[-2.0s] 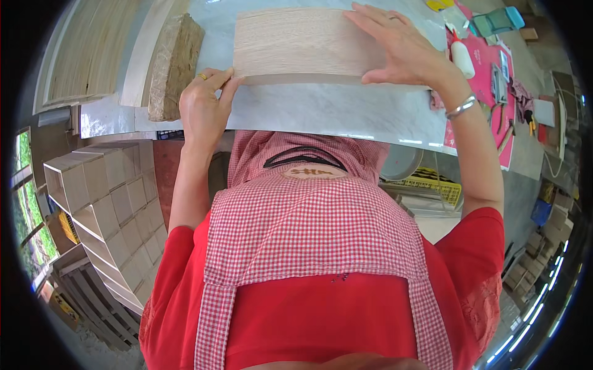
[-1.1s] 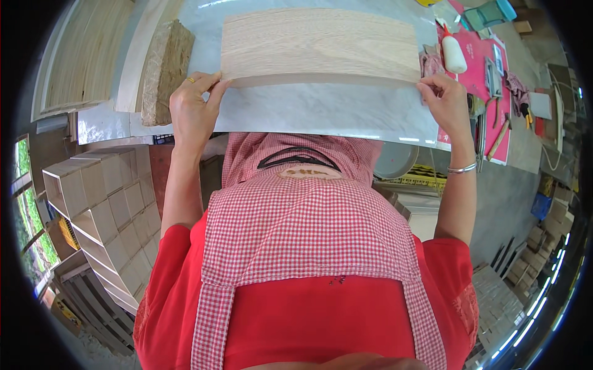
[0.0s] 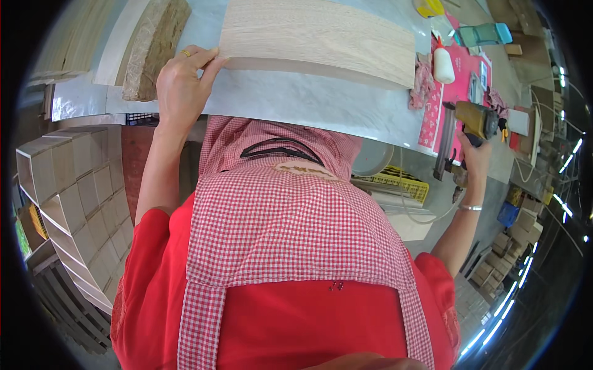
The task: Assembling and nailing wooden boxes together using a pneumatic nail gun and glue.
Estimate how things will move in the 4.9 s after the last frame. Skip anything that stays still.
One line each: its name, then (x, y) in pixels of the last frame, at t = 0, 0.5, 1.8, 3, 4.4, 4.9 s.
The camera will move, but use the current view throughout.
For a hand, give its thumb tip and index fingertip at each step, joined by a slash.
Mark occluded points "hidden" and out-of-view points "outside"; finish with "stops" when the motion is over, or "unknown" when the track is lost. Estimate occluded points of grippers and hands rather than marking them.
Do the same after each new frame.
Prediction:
long wooden box: (320, 37) (319, 39) (321, 37) (281, 25) (283, 38) (319, 49)
yellow pneumatic nail gun: (471, 125) (458, 116) (428, 95) (327, 57) (413, 80) (415, 138)
left hand: (223, 58)/(216, 53) (222, 58)/(216, 49) (249, 68)/(241, 59) (252, 74)/(250, 67) (299, 116)/(305, 101) outside
right hand: (462, 133)/(467, 141) (446, 125)/(452, 120) (413, 116)/(424, 97) (323, 92)/(341, 82) (402, 98)/(411, 90) (407, 159)/(420, 135)

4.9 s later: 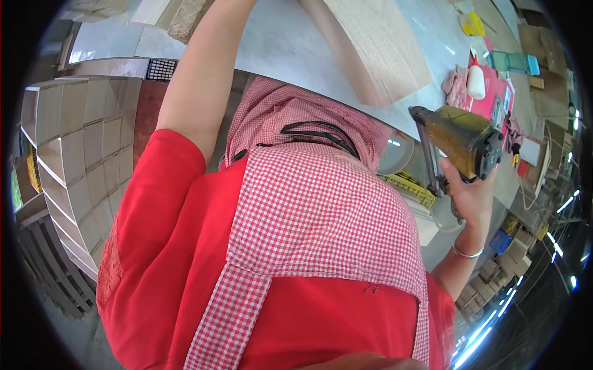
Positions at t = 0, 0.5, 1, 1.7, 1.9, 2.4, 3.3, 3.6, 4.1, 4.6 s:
long wooden box: (371, 42) (381, 40) (381, 41) (384, 43) (384, 44) (386, 44) (387, 60) (392, 61) (393, 59) (384, 56)
yellow pneumatic nail gun: (456, 141) (473, 117) (476, 111) (476, 114) (465, 123) (464, 122) (483, 127) (460, 130) (459, 128) (448, 128)
left hand: outside outside outside outside outside outside (332, 87)/(335, 43) (349, 64)/(352, 28) (349, 92)/(348, 44) (333, 94)/(345, 19)
right hand: (444, 159)/(457, 140) (462, 134)/(472, 121) (465, 123)/(472, 113) (463, 133)/(474, 116) (455, 142)/(467, 117) (450, 139)/(458, 124) (466, 143)/(473, 137) (443, 148)/(455, 131) (440, 148)/(451, 133) (431, 147)/(444, 128)

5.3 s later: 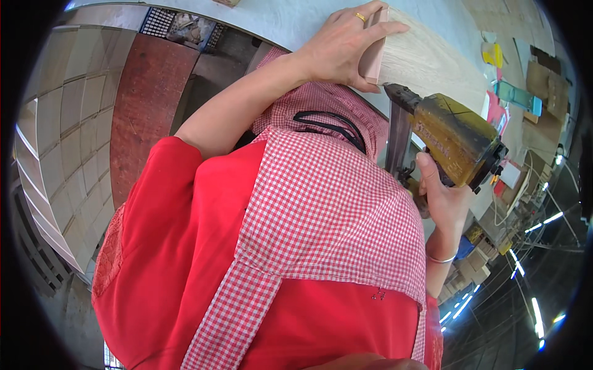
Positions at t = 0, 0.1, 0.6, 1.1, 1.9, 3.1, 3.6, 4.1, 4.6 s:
long wooden box: (426, 63) (428, 63) (414, 41) (410, 37) (417, 52) (427, 37) stops
yellow pneumatic nail gun: (449, 139) (451, 139) (469, 96) (469, 92) (513, 157) (487, 118) (485, 111) (487, 107) (485, 154)
left hand: (372, 86)/(407, 20) (378, 84)/(409, 22) (377, 87)/(384, 6) (375, 90)/(384, 9) (360, 45)/outside (391, 86)/(430, 67) (390, 82)/(429, 63) (388, 81)/(429, 66) (372, 25)/outside
right hand: (422, 153)/(433, 143) (423, 155)/(434, 146) (439, 120)/(455, 105) (442, 116)/(454, 100) (505, 151)/(504, 154) (475, 128)/(479, 120) (474, 123)/(477, 119) (474, 123)/(480, 121) (472, 161)/(484, 159)

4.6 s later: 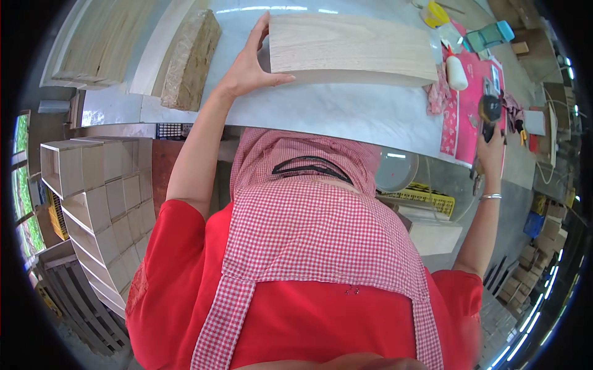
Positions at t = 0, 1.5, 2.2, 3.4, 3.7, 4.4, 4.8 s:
long wooden box: (354, 50) (364, 17) (314, 1) (74, 202) (69, 215) stops
yellow pneumatic nail gun: (488, 116) hidden (469, 132) stops
left hand: (293, 74)/(269, 17) outside (345, 85)/(289, 24) (85, 240)/(78, 233) (68, 240)/(68, 243) outside outside
right hand: (479, 132)/(490, 122) (409, 50)/(408, 11) (382, 61)/(392, 28) (257, 86)/(249, 77) (309, 83)/(304, 70) (335, 28)/(341, 12) outside

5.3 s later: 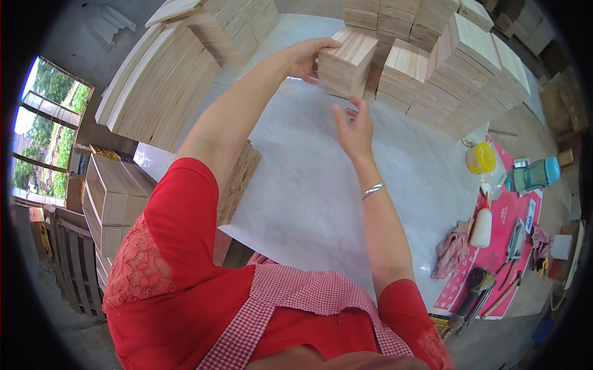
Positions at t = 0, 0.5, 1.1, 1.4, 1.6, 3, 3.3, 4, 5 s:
stack of small wooden panels: (347, 63) (344, 84) (360, 203) (352, 214) (355, 208) stops
left hand: (341, 44)/(339, 59) (332, 73)/(338, 83) (343, 237)/(340, 161) (339, 249)/(337, 173) (351, 241)/(340, 169) (351, 238)/(340, 169) (350, 238)/(340, 169) (352, 238)/(340, 169) (346, 238)/(336, 171)
right hand: (334, 107)/(349, 101) (367, 100)/(366, 115) (342, 243)/(372, 188) (338, 244)/(378, 191) (339, 239)/(372, 187) (352, 244)/(366, 226) (351, 240)/(366, 223) (347, 229)/(368, 209) (436, 208)/(462, 196)

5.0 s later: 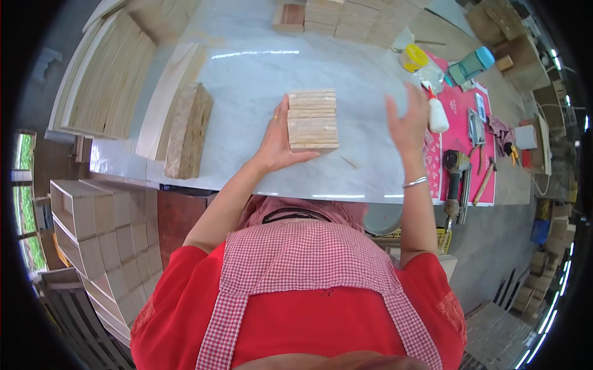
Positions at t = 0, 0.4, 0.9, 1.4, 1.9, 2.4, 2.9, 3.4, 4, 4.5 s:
stack of small wooden panels: (312, 120) (319, 119) (317, 111) (320, 112) (320, 111) (312, 90) stops
thin wood splinter: (348, 162) (348, 162) (348, 162) (349, 163) (358, 160) (367, 150) (368, 150) (360, 152) (297, 176) (266, 199)
left hand: (314, 155)/(285, 93) (319, 155)/(291, 92) (322, 147)/(295, 85) (323, 149)/(298, 87) (322, 147)/(299, 86) (319, 81)/(305, 84) (319, 73)/(297, 84) (291, 105)/(278, 86) (299, 148)/(298, 149) (264, 168)/(265, 171)
right hand: (386, 100)/(406, 85) (409, 104)/(412, 93) (358, 126)/(355, 111) (355, 164)/(357, 159) (362, 161)/(358, 157) (368, 157)/(370, 147) (373, 154)/(372, 145) (365, 154)/(369, 146) (312, 155)/(310, 148) (277, 172)/(277, 169)

